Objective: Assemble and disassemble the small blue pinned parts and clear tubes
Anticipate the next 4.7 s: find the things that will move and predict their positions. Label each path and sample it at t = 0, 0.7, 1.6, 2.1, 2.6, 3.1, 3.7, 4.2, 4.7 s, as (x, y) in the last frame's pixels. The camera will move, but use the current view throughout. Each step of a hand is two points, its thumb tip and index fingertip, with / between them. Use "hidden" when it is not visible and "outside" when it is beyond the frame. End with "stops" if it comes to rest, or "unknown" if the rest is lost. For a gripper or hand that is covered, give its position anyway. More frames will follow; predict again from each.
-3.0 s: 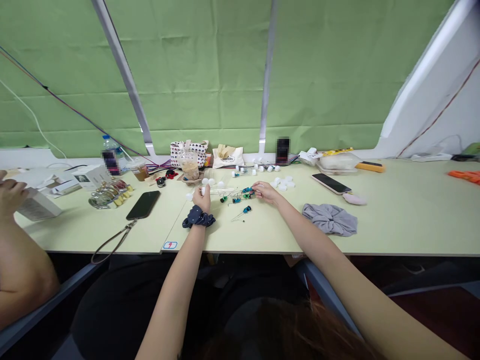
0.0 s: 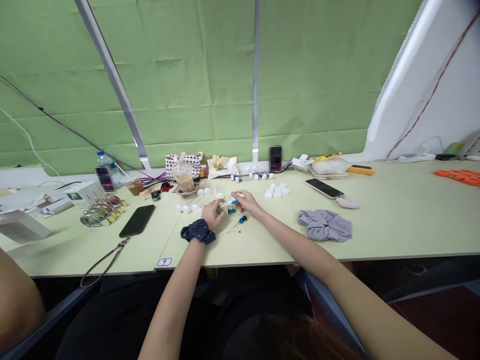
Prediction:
blue pinned part: (234, 201) (240, 203) (235, 199) (232, 197) (234, 201) (233, 203) (233, 201) (238, 199) (253, 196)
right hand: (230, 195)/(233, 199) (239, 194)/(242, 204) (239, 196)/(240, 200) (237, 198)/(236, 196) (236, 202)/(239, 203) (236, 201)/(238, 203) (236, 198)/(237, 202) (237, 197)/(239, 199) (250, 194)/(252, 193)

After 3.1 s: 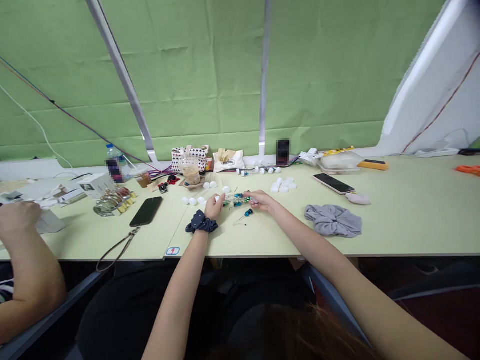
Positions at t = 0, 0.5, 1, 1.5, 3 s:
clear tube with white cap: (229, 198) (232, 199) (232, 197) hidden (206, 193)
blue pinned part: (239, 196) (239, 194) (244, 192) (259, 190) hidden
right hand: (242, 194)/(244, 196) (242, 191)/(242, 195) (243, 190)/(245, 192) (256, 187)/(258, 187) (270, 192)/(266, 191)

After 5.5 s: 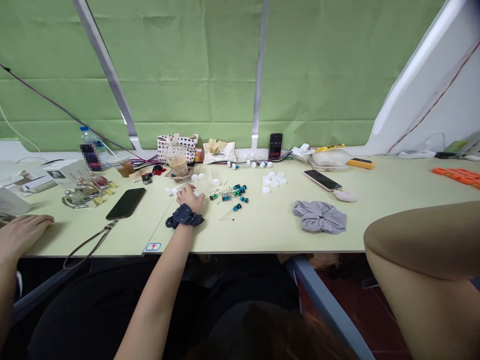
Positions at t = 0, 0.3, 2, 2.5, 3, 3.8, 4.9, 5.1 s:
clear tube with white cap: hidden hidden (236, 158) (236, 158) (236, 158) (234, 171) (233, 177) (234, 175)
blue pinned part: hidden hidden (231, 158) (231, 158) (231, 158) (230, 172) (231, 177) (231, 175)
white tube cap: hidden hidden hidden (230, 161) (230, 161) (227, 174) stops
left hand: (202, 194)/(195, 189) (201, 195)/(194, 189) (212, 200)/(214, 195) (211, 200)/(214, 195) (211, 201)/(215, 196) (212, 200)/(215, 194) (240, 229)/(245, 214) (239, 221)/(244, 207)

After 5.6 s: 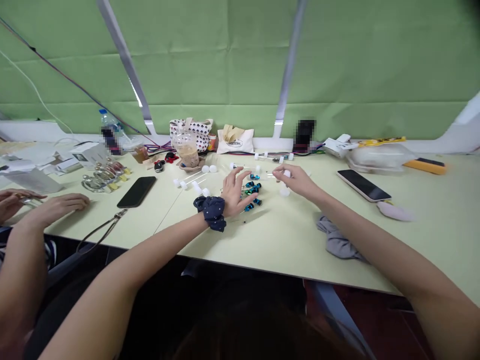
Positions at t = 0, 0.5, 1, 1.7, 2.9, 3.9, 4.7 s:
clear tube with white cap: (275, 175) (255, 193) (251, 196) (239, 201) (237, 191) (237, 192) (230, 189)
blue pinned part: (247, 180) (251, 193) (247, 197) (246, 188) (247, 185) (251, 193) (255, 196)
white tube cap: hidden hidden hidden (249, 180) (266, 186) hidden hidden
left hand: (257, 197)/(252, 174) (257, 200)/(250, 190) (255, 202)/(248, 193) (245, 190)/(252, 186) (234, 184)/(227, 189) (234, 186)/(228, 190) (229, 181)/(222, 185)
right hand: (272, 173)/(273, 175) (269, 179)/(267, 189) (268, 187)/(266, 193) (257, 185)/(255, 193) (263, 190)/(267, 186) (257, 200)/(261, 194) (258, 201)/(263, 194)

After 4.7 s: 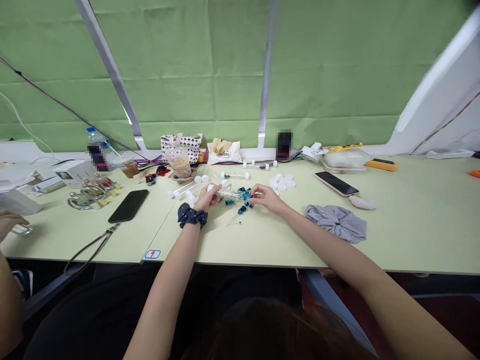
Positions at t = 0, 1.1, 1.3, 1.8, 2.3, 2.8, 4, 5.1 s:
clear tube with white cap: (235, 175) (235, 175) (233, 176) (239, 174) (223, 180) (236, 192) (228, 194) (218, 186)
black pinned part: (227, 175) (227, 175) (225, 176) (232, 169) (223, 173) (248, 188) (235, 202) (232, 183)
white tube cap: (223, 175) (223, 175) (222, 175) (230, 166) (224, 167) (253, 187) (239, 205) (254, 193)
right hand: (250, 202)/(254, 196) (248, 184)/(246, 177) (243, 182)/(241, 172) (244, 178)/(246, 177) (230, 200)/(231, 190) (248, 178)/(256, 189) (232, 193)/(235, 195) (251, 193)/(255, 193)

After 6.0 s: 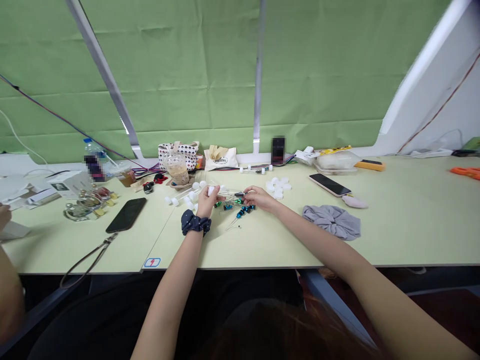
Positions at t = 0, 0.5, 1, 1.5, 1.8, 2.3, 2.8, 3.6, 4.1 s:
clear tube with white cap: (224, 194) (223, 195) (204, 187) (200, 188) hidden hidden hidden hidden hidden
pair of capped clear tubes with pins: (257, 170) (257, 170) (257, 170) (257, 170) (257, 170) (246, 168) (246, 164) (228, 204) (204, 205)
left hand: (219, 187)/(216, 191) (220, 187)/(218, 190) (207, 184)/(206, 188) (205, 192)/(204, 185) (212, 195)/(211, 185) (220, 189)/(216, 178) (224, 175)/(219, 166) (223, 188)/(225, 186) (213, 191)/(211, 187)
right hand: (244, 198)/(245, 192) (244, 199)/(245, 196) (248, 197)/(247, 195) (250, 197)/(248, 196) (253, 179)/(253, 172) (253, 175)/(253, 166) (251, 176)/(252, 171) (225, 200)/(222, 201) (227, 199)/(232, 199)

